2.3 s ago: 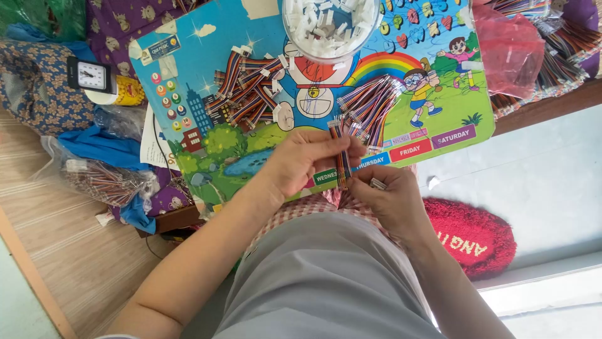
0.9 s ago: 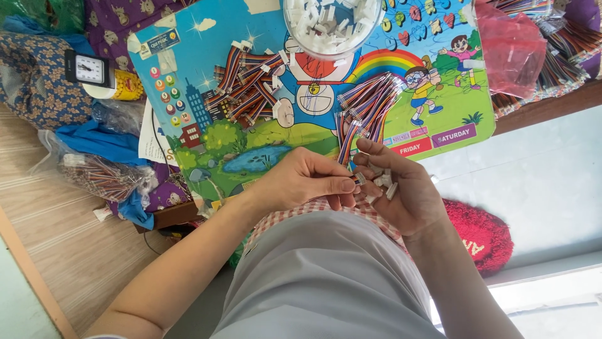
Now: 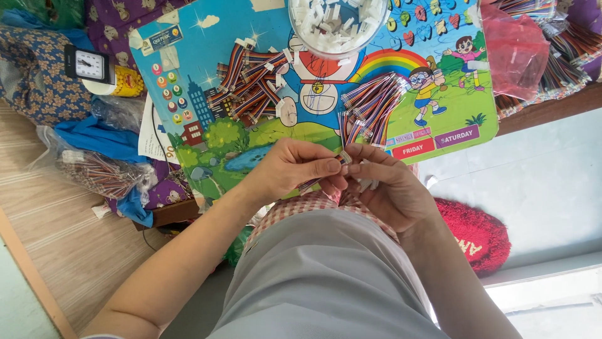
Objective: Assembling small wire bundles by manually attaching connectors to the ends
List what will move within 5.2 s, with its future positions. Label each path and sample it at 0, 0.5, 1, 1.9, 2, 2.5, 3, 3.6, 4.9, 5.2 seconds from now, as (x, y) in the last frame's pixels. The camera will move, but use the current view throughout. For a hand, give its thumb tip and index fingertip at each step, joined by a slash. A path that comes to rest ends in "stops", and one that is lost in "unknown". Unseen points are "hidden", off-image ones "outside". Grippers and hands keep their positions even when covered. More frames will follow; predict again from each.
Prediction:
multicolored wire bundle: (322, 176) (335, 187) (314, 185) (314, 185) (315, 187) (338, 182) (333, 175) (333, 168) hidden hidden
multicolored wire bundle: hidden (351, 144) (351, 144) (351, 144) (351, 144) (351, 144) (351, 144) (351, 144) (356, 143) (351, 170)
handful of white connectors: (369, 184) (377, 191) (385, 199) (386, 181) (385, 182) (386, 180) (390, 181) (379, 181) hidden hidden
small white connector: (345, 157) (345, 176) (352, 179) (353, 180) (353, 182) (352, 180) (355, 174) (349, 170) hidden hidden
left hand: (340, 169)/(348, 170) (344, 192)/(348, 197) (341, 186)/(345, 191) (342, 186)/(346, 192) (341, 188)/(346, 192) (341, 189)/(347, 191) (339, 180)/(344, 194) (337, 172)/(335, 190) (366, 146)/(374, 144) (366, 150)/(376, 149)
right hand: (350, 172)/(346, 148) (347, 184)/(341, 170) (361, 189)/(353, 170) (359, 191)/(356, 173) (360, 193)/(355, 177) (353, 191)/(352, 175) (351, 182)/(355, 169) (345, 178)/(347, 166) (352, 178)/(349, 179) (371, 171)/(362, 165)

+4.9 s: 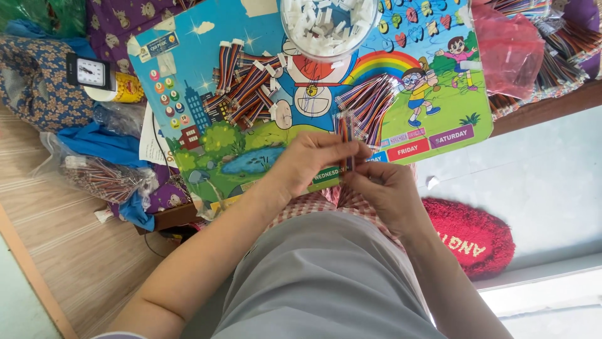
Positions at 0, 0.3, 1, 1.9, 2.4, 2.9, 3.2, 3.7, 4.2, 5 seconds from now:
multicolored wire bundle: (348, 143) (342, 170) (342, 160) (332, 184) (310, 194) (337, 189) (337, 182) (335, 174) (334, 173) (326, 169)
handful of white connectors: hidden hidden (389, 176) (384, 180) (392, 203) (386, 186) (382, 187) (379, 184) stops
left hand: (358, 146)/(366, 144) (356, 150)/(367, 149) (349, 161)/(358, 162) (345, 193)/(351, 197) (341, 193)/(344, 200) (342, 198)/(345, 200) (339, 190)/(345, 197) (335, 181)/(339, 198) (334, 173)/(339, 187) (330, 170)/(330, 186)
right hand: (345, 178)/(342, 179) (362, 171)/(353, 165) (391, 164)/(363, 139) (354, 190)/(346, 176) (361, 191)/(355, 174) (360, 196)/(355, 182) (349, 187)/(350, 175) (350, 183)/(353, 175) (346, 181)/(348, 171) (346, 180)/(349, 170)

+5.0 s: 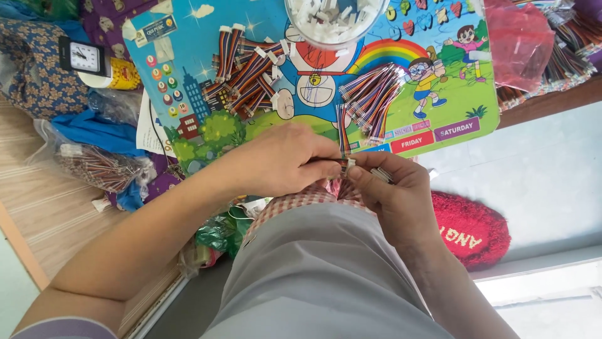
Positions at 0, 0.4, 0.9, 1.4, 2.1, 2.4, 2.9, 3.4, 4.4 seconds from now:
multicolored wire bundle: (342, 129) (342, 129) (344, 130) (346, 135) (345, 127) (336, 142) (334, 187) (342, 180) (335, 174)
left hand: (336, 162)/(335, 179) (334, 165)/(330, 170) (351, 123)/(328, 138) (344, 131)/(347, 133) (363, 126)/(371, 128) (343, 121)/(359, 121) (369, 182)/(359, 193) (349, 188)/(355, 188) (343, 183)/(349, 191)
right hand: (351, 173)/(354, 163) (346, 168)/(348, 159) (386, 142)/(376, 149) (346, 162)/(341, 168) (354, 163)/(353, 169) (339, 180)/(334, 180) (341, 154)/(339, 147) (359, 171)/(350, 149) (350, 181)/(345, 170)

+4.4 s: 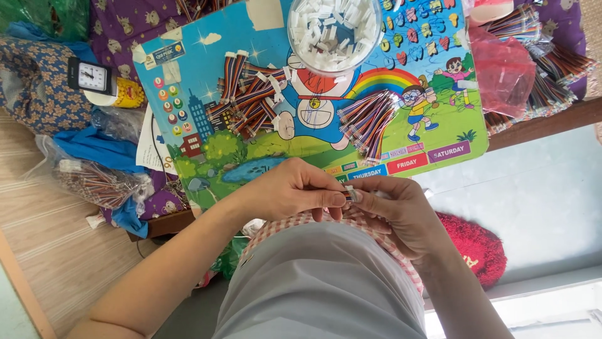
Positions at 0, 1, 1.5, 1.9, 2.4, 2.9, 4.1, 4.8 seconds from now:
multicolored wire bundle: (337, 193) (327, 198) (315, 201) (333, 195) (332, 193) (336, 186) (224, 71) (224, 71)
multicolored wire bundle: hidden hidden hidden hidden hidden hidden (354, 107) (348, 148)
handful of white connectors: (381, 196) (381, 197) (381, 197) (381, 194) (380, 196) (377, 195) hidden (366, 184)
left hand: (344, 201)/(349, 210) (336, 198)/(342, 205) (335, 201)/(340, 208) (334, 199)/(339, 204) (333, 199)/(342, 202) (338, 192)/(342, 210) (336, 122)/(337, 112) (346, 133)/(351, 144)
right hand: (349, 200)/(344, 188) (354, 204)/(347, 188) (353, 205)/(349, 191) (352, 203)/(348, 191) (349, 203)/(348, 192) (346, 197)/(349, 186) (364, 173)/(354, 169) (352, 149)/(341, 156)

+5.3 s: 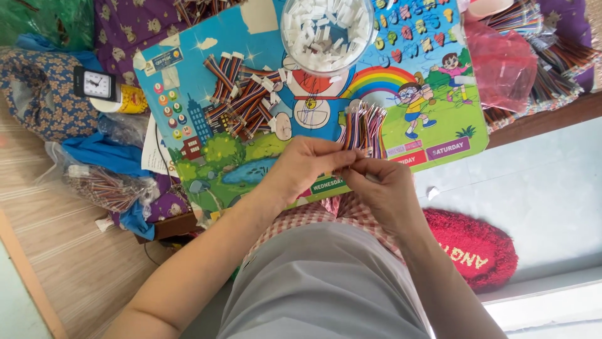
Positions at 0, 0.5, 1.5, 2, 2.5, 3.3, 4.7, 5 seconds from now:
multicolored wire bundle: (346, 164) (341, 166) (334, 183) (335, 195) (330, 195) (308, 204) (324, 192) (315, 192)
handful of white connectors: hidden hidden (375, 191) (366, 209) (370, 195) (373, 194) (380, 193) (382, 192)
small white connector: hidden hidden (357, 176) (353, 191) (355, 197) (352, 198) (350, 190) (349, 187)
left hand: (358, 157)/(360, 151) (351, 153)/(361, 153) (344, 191)/(352, 191) (339, 203)/(347, 204) (338, 205)/(347, 206) (337, 207)/(341, 212) (334, 195)/(342, 200) (332, 191)/(342, 198)
right hand: (341, 172)/(338, 172) (338, 198)/(336, 192) (363, 183)/(356, 147) (353, 197)/(347, 178) (355, 202)/(348, 185) (360, 207)/(353, 188) (354, 197)/(350, 182) (347, 195)/(348, 179)

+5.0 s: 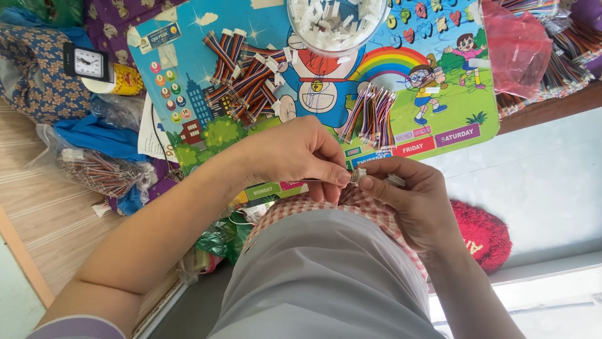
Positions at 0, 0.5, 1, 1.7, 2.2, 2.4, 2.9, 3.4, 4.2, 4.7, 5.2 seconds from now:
multicolored wire bundle: (325, 179) (340, 171) (338, 168) (298, 116) hidden hidden hidden hidden hidden hidden hidden
multicolored wire bundle: (352, 117) (352, 117) (352, 117) (352, 117) (356, 111) (365, 113) (353, 125) (343, 121) (338, 193) (331, 163) (337, 178)
handful of white connectors: (395, 180) (387, 184) (388, 179) (417, 148) (434, 131) (439, 125) (365, 170) hidden hidden (385, 170) (375, 177)
small white connector: (360, 174) (354, 173) (356, 169) (318, 112) hidden hidden hidden hidden hidden hidden hidden
left hand: (344, 178)/(353, 186) (343, 177)/(350, 190) (342, 171)/(341, 191) (309, 119)/(312, 128) (352, 134)/(341, 127) (334, 117)/(325, 121) (349, 111)/(350, 129) (357, 155)/(369, 148) (363, 184)/(373, 180) (349, 159)/(353, 165) (346, 186)/(350, 192)
right hand: (358, 182)/(358, 166) (349, 181)/(354, 168) (353, 176)/(358, 165) (400, 136)/(393, 131) (428, 96)/(431, 92) (441, 91)/(429, 92) (354, 140)/(343, 144) (345, 163)/(339, 157) (356, 150)/(347, 153) (374, 163)/(365, 130) (355, 190)/(345, 162)

